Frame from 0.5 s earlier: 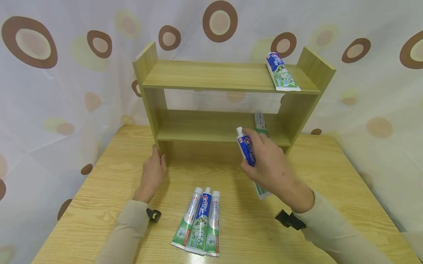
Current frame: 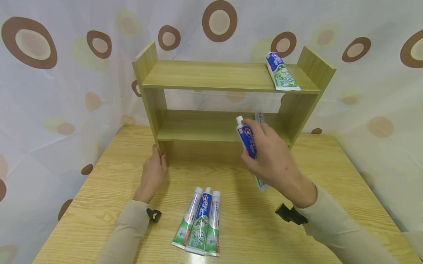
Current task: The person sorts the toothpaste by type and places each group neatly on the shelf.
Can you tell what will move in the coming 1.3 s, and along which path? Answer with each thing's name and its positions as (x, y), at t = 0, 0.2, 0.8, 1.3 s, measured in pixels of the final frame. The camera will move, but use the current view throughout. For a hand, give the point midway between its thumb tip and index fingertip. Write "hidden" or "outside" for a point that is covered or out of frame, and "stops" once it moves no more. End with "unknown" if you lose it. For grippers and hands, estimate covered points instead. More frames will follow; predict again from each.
blue and green Crest toothpaste tube: (254, 154) (255, 148) (257, 139) hidden
right hand: (248, 136) (250, 131) (251, 121) unknown

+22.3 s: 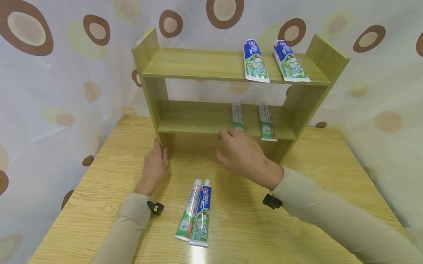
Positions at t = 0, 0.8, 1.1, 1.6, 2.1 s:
right hand: (222, 144) (221, 157) (219, 165) (215, 176) (211, 185)

